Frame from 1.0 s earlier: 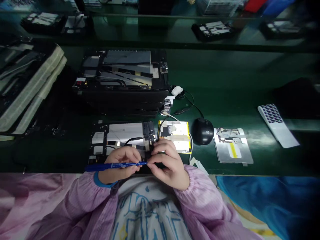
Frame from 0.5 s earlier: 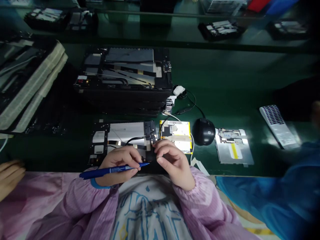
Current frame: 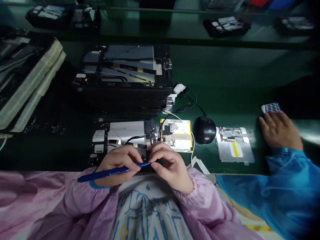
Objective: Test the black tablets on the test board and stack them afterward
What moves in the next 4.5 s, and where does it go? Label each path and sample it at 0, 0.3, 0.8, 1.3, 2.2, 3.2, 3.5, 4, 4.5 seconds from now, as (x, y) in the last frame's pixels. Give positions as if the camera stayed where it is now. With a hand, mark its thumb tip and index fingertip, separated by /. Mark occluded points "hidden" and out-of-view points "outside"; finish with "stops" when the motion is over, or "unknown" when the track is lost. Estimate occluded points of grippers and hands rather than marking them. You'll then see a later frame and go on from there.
blue pen: (114, 172) (115, 177) (113, 165) (114, 166) (112, 164) (113, 160) (113, 163) (44, 159) (44, 148)
left hand: (139, 169)/(139, 174) (140, 171)/(142, 175) (138, 167)/(138, 166) (138, 166)/(136, 166) (134, 165)/(133, 164) (135, 162)/(136, 161) (135, 164)/(136, 161) (48, 146)/(56, 154) unknown
right hand: (151, 163)/(150, 165) (153, 162)/(152, 164) (152, 162)/(149, 164) (150, 161)/(149, 164) (151, 156)/(151, 159) (147, 159)/(148, 160) (147, 159)/(148, 161) (157, 155)/(157, 158) (152, 156)/(158, 139)

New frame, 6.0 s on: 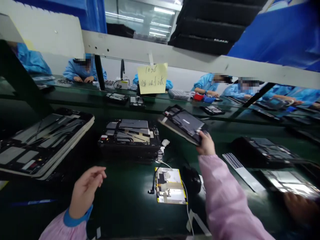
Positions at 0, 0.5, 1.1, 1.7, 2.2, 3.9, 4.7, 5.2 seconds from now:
black tablet: (183, 125) (141, 125) stops
black tablet: (130, 132) (130, 132) (131, 152) (116, 204) (121, 205) (112, 208) (118, 199) (121, 193)
left hand: (101, 174)/(105, 169) (97, 153)/(94, 144) (86, 168)/(82, 155) (92, 195)/(85, 186) (96, 197)/(91, 195) (78, 198)/(78, 189) (103, 187)/(94, 174) (158, 188)/(162, 178)
right hand: (197, 130)/(199, 129) (168, 114)/(169, 112) (166, 172)/(171, 148) (139, 212)/(146, 190) (138, 206)/(135, 199) unknown

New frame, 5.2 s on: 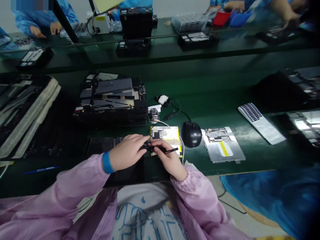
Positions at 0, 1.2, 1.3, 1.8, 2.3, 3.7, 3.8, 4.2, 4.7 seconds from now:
left hand: (144, 151)/(149, 141) (154, 147)/(157, 146) (151, 145)/(157, 141) (157, 147)/(159, 147) (151, 141)/(148, 145) (149, 144)/(149, 149) stops
right hand: (155, 148)/(152, 146) (163, 154)/(161, 143) (160, 155)/(159, 143) (159, 157)/(157, 146) (159, 157)/(158, 146) (155, 159)/(157, 148) (155, 159)/(157, 148) (155, 159)/(157, 148) (155, 160)/(154, 148)

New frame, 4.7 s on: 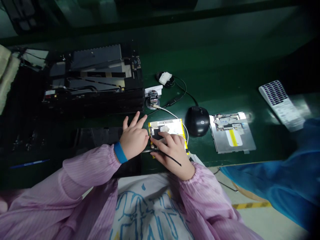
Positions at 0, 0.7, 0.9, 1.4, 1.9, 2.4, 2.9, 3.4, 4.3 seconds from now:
black tablet: (107, 148) (107, 148) (107, 148) (107, 148) (107, 148) (107, 148) (107, 148) (105, 154) (100, 162)
left hand: (147, 136)/(146, 139) (164, 156)/(165, 149) (159, 152)/(162, 153) (151, 145)/(152, 145) (150, 145)/(150, 146) (150, 145)/(149, 147) (124, 143)/(128, 138) (72, 139)/(70, 134) (64, 152)/(70, 141)
right hand: (152, 152)/(151, 139) (167, 151)/(167, 151) (161, 151)/(164, 149) (161, 150)/(157, 144) (160, 150)/(156, 142) (158, 151)/(154, 142) (157, 151)/(154, 142) (157, 138)/(158, 128) (111, 192)/(101, 181)

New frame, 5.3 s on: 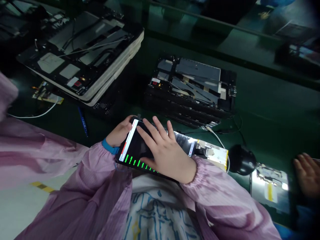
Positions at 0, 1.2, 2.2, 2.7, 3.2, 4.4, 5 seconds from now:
left hand: (133, 124)/(140, 119) (124, 122)/(140, 120) (137, 125)/(141, 115) (139, 123)/(140, 116) (139, 122)/(139, 116) (138, 120)/(142, 117) (130, 109)/(142, 116)
right hand: (142, 157)/(137, 128) (141, 128)/(140, 131) (267, 175)/(272, 179) (173, 208)/(171, 174) (179, 194)/(172, 172) outside/(275, 118) (156, 164)/(153, 147)

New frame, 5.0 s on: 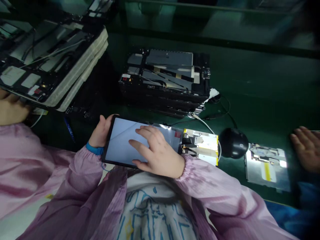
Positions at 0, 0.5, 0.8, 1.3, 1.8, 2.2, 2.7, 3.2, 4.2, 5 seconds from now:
white cable: (212, 131) (212, 131) (212, 131) (212, 131) (212, 131) (212, 131) (212, 131) (212, 131) (236, 162) (242, 155)
left hand: (104, 111)/(122, 116) (104, 110)/(123, 115) (104, 110)/(121, 115) (105, 111)/(119, 116) (106, 111)/(120, 116) (107, 112)/(120, 116) (108, 113)/(121, 117) (108, 110)/(119, 116) (121, 123)/(120, 111) (125, 124)/(120, 110)
right hand: (135, 160)/(129, 145) (151, 158)/(148, 157) (177, 154)/(177, 138) (173, 169)/(180, 134) (174, 167)/(179, 134) (170, 167)/(173, 139) (154, 170)/(145, 163) (159, 176)/(151, 170) (209, 135)/(206, 134) (198, 153)/(192, 153)

